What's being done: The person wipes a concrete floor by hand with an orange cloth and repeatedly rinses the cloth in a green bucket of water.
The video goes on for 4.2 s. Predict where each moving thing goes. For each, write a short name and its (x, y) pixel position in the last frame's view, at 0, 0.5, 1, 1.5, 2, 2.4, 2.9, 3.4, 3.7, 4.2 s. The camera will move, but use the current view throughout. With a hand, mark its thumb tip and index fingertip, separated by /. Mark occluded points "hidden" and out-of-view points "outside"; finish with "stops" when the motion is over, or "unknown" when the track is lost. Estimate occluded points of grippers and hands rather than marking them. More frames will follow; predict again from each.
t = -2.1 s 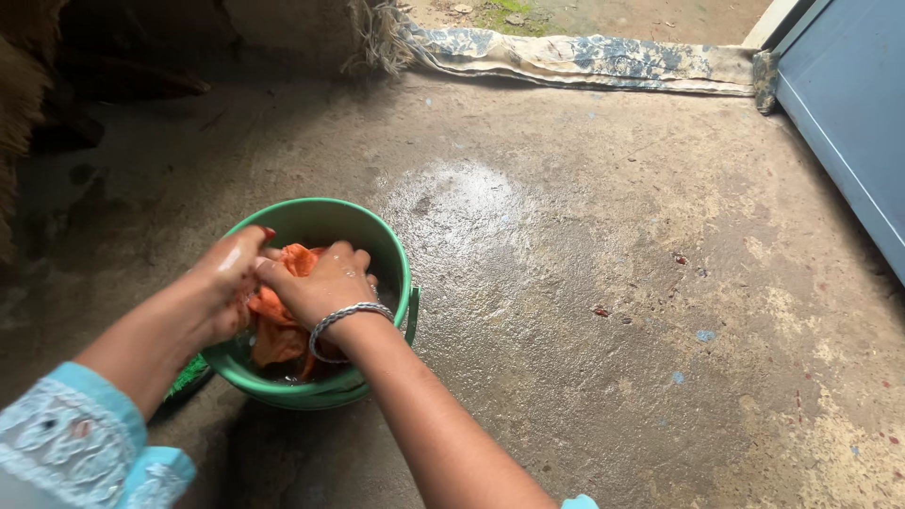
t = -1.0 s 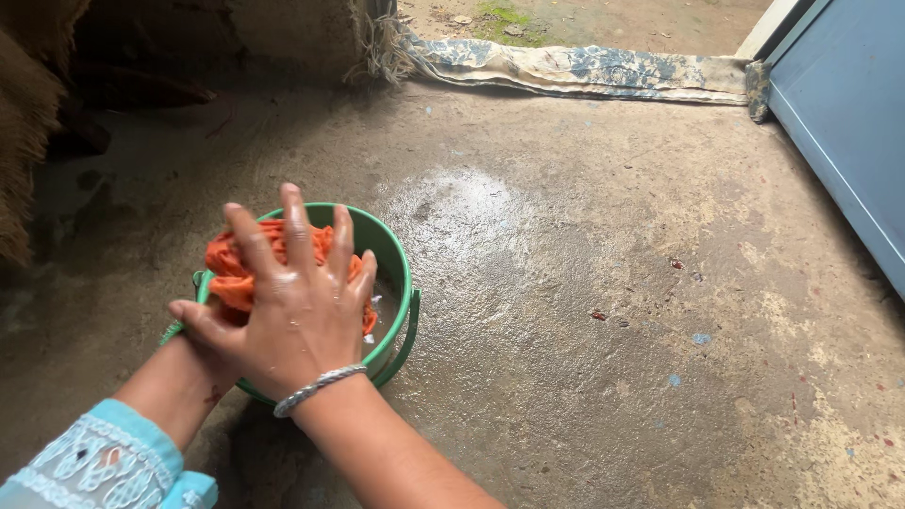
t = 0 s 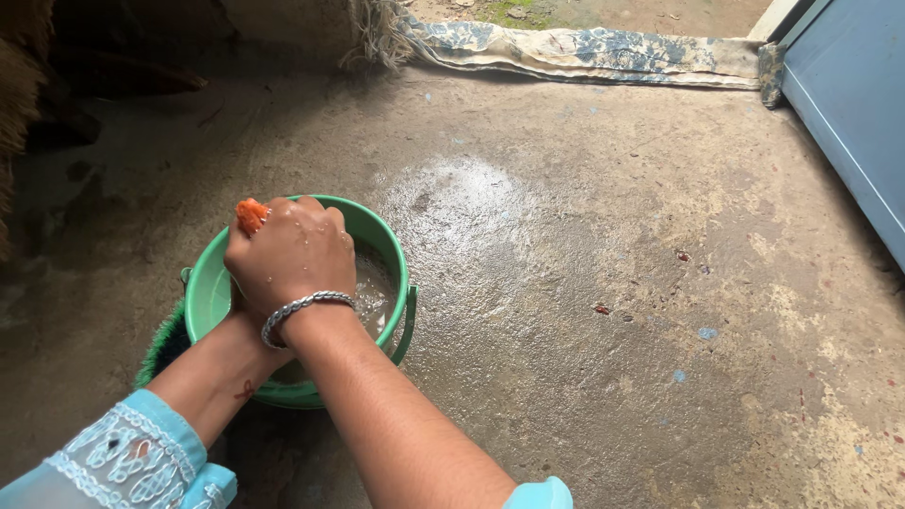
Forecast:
orange cloth: (257, 222) (249, 232) (229, 230) (299, 210) (313, 270) (317, 333) (313, 339) (322, 324) hidden hidden
left hand: (280, 212)/(319, 218) (243, 199)/(316, 200) (258, 200)/(325, 213) (296, 231)/(327, 230) (319, 263)/(314, 271) (336, 283)/(313, 236) (349, 298)/(345, 287) (337, 280)/(330, 267) (353, 324)/(349, 318) (342, 273)/(337, 263)
right hand: (245, 220)/(277, 227) (213, 205)/(253, 179) (188, 240)/(222, 242) (278, 207)/(302, 232) (327, 218)/(333, 245) (341, 244)/(339, 244) (341, 250)/(339, 251) stops

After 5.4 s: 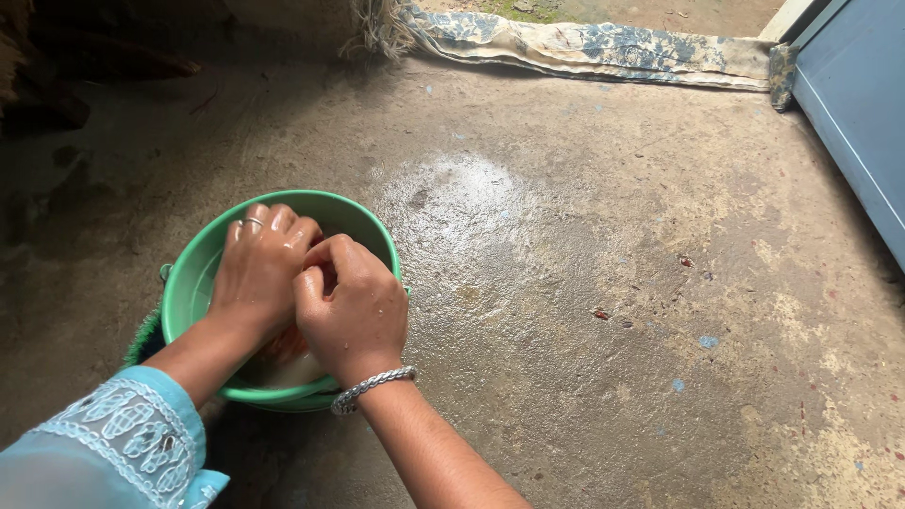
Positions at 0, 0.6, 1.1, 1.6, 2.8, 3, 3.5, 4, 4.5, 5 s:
orange cloth: (287, 342) hidden hidden hidden (273, 323) (279, 304) (272, 325) (290, 315) (286, 313) (307, 349)
left hand: (319, 270)/(310, 260) (346, 339)/(354, 321) (323, 272)/(316, 260) (344, 342)/(357, 329) (293, 313)/(300, 299) (298, 265)/(311, 245) (277, 314)/(284, 314) (277, 370)/(310, 303) (273, 254)/(303, 210) (278, 341)/(300, 344)
right hand: (315, 267)/(313, 268) (315, 268)/(313, 267) (313, 267)/(311, 266) (319, 271)/(317, 271) (332, 261)/(336, 233) stops

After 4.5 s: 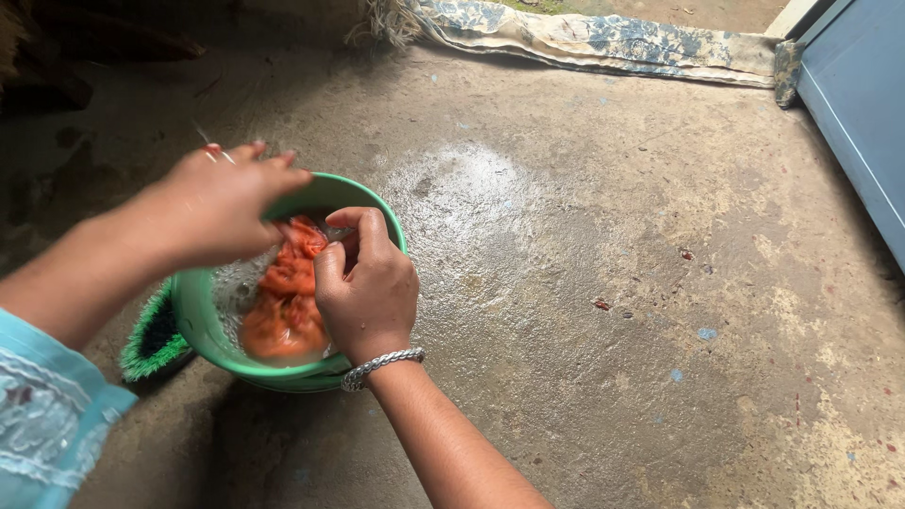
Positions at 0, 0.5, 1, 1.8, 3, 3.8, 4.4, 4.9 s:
orange cloth: (287, 297) (308, 334) (299, 314) (285, 279) (290, 328) (307, 330) (331, 243) (303, 250)
left hand: (274, 239)/(304, 195) (279, 326)/(301, 330) (332, 296)/(351, 218) (289, 221)/(302, 193) (332, 255)/(354, 203) (307, 322)/(321, 313) (296, 202)/(344, 191) (242, 139)/(292, 170)
right hand: (335, 244)/(336, 223) (335, 242)/(336, 221) (340, 238)/(345, 219) (345, 239)/(350, 214) (348, 240)/(361, 205) (348, 242)/(361, 210) (394, 194)/(320, 202) (380, 183)/(308, 211)

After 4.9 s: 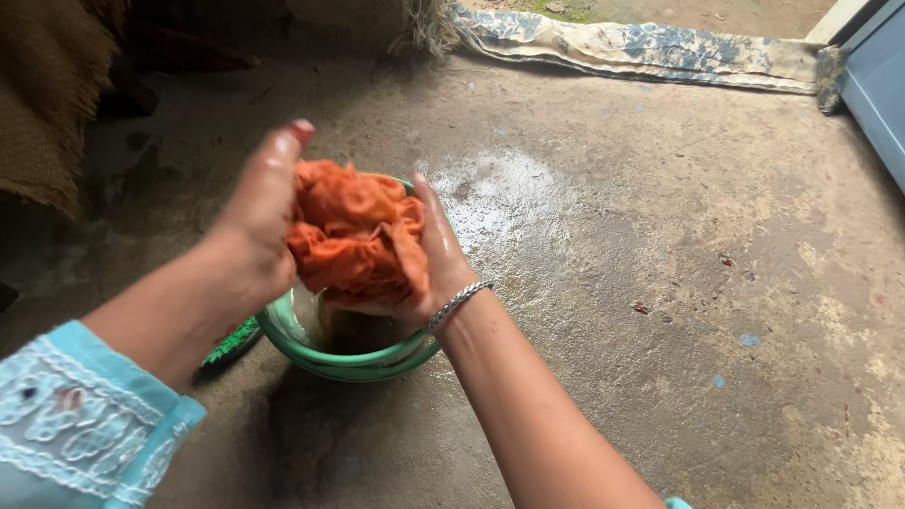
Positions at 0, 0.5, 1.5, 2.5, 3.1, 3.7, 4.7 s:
orange cloth: (356, 238) (322, 200) (318, 203) (761, 342) (737, 297) (728, 242) (770, 312)
left hand: (301, 134)/(343, 164) (320, 169)/(362, 206) (292, 172)/(350, 185) (580, 325)/(549, 301) (541, 418)/(513, 315) (499, 415)/(489, 371) (542, 380)/(526, 357)
right hand: (424, 178)/(355, 205) (273, 193)/(347, 203) (234, 230)/(315, 162) (750, 330)/(733, 279) (680, 319)/(688, 302) (723, 265)/(736, 249) (712, 318)/(721, 292)

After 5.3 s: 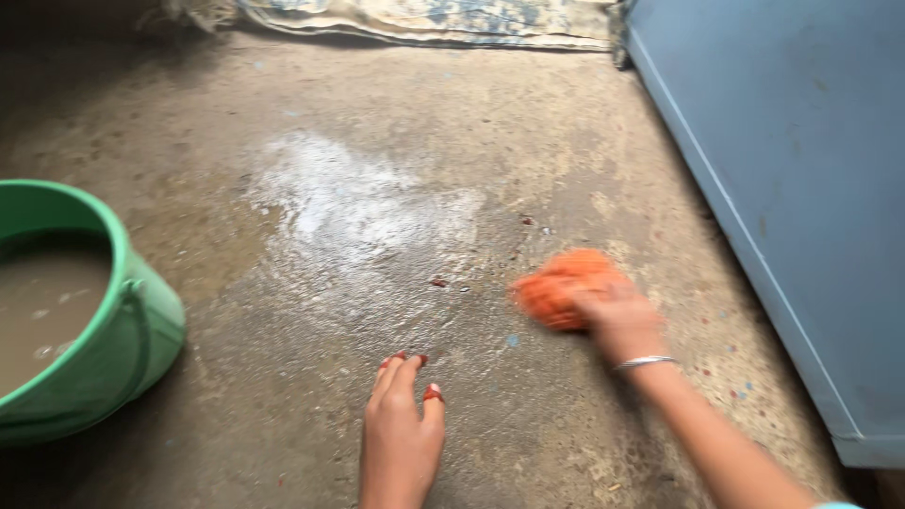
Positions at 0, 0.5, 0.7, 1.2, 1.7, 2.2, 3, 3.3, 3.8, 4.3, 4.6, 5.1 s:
orange cloth: (568, 288) (466, 382) (482, 380) (612, 347) (660, 320) (498, 393) (530, 364) (541, 350) (530, 311) (702, 257) (521, 252) (621, 209)
left hand: (429, 386)/(416, 356) (457, 377)/(441, 346) (456, 379)/(441, 344) (451, 392)/(433, 356) (439, 389)/(420, 353) (429, 382)/(408, 348) (389, 398)/(336, 328) (394, 404)/(339, 331) (401, 402)/(344, 330) (401, 404)/(347, 331) (402, 400)/(346, 326) (399, 405)/(364, 312)
right hand: (597, 315)/(573, 299) (473, 409)/(463, 377) (500, 411)/(488, 407) (588, 375)/(588, 348) (672, 341)/(646, 335) (479, 433)/(454, 398) (524, 413)/(505, 369) (567, 369)/(557, 358) (513, 350)/(498, 320) (693, 247)/(684, 238) (498, 277)/(487, 258) (613, 218)/(619, 204)

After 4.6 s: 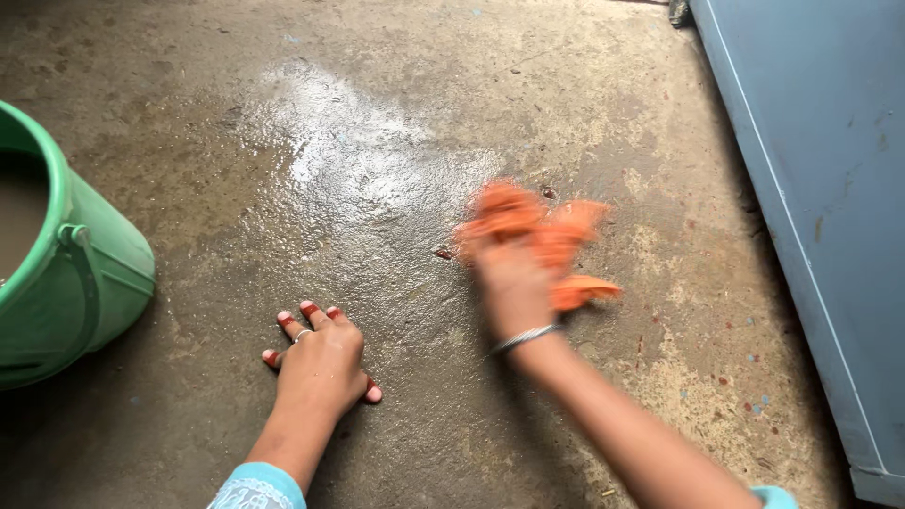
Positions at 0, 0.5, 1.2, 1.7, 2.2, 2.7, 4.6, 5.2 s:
orange cloth: (534, 243) (659, 208) (729, 262) (400, 263) (636, 154) (562, 330) (444, 386) (772, 397)
left hand: (378, 394)/(326, 304) (374, 400)/(348, 291) (371, 399)/(346, 294) (367, 401)/(353, 325) (373, 401)/(351, 290) (372, 397)/(347, 288) (375, 386)/(352, 293) (380, 393)/(356, 294)
right hand: (505, 268)/(496, 245) (647, 218)/(657, 203) (671, 217)/(699, 208) (414, 337)/(374, 317) (630, 128)/(628, 121) (489, 356)/(491, 328) (456, 443)/(412, 400) (721, 414)/(768, 386)

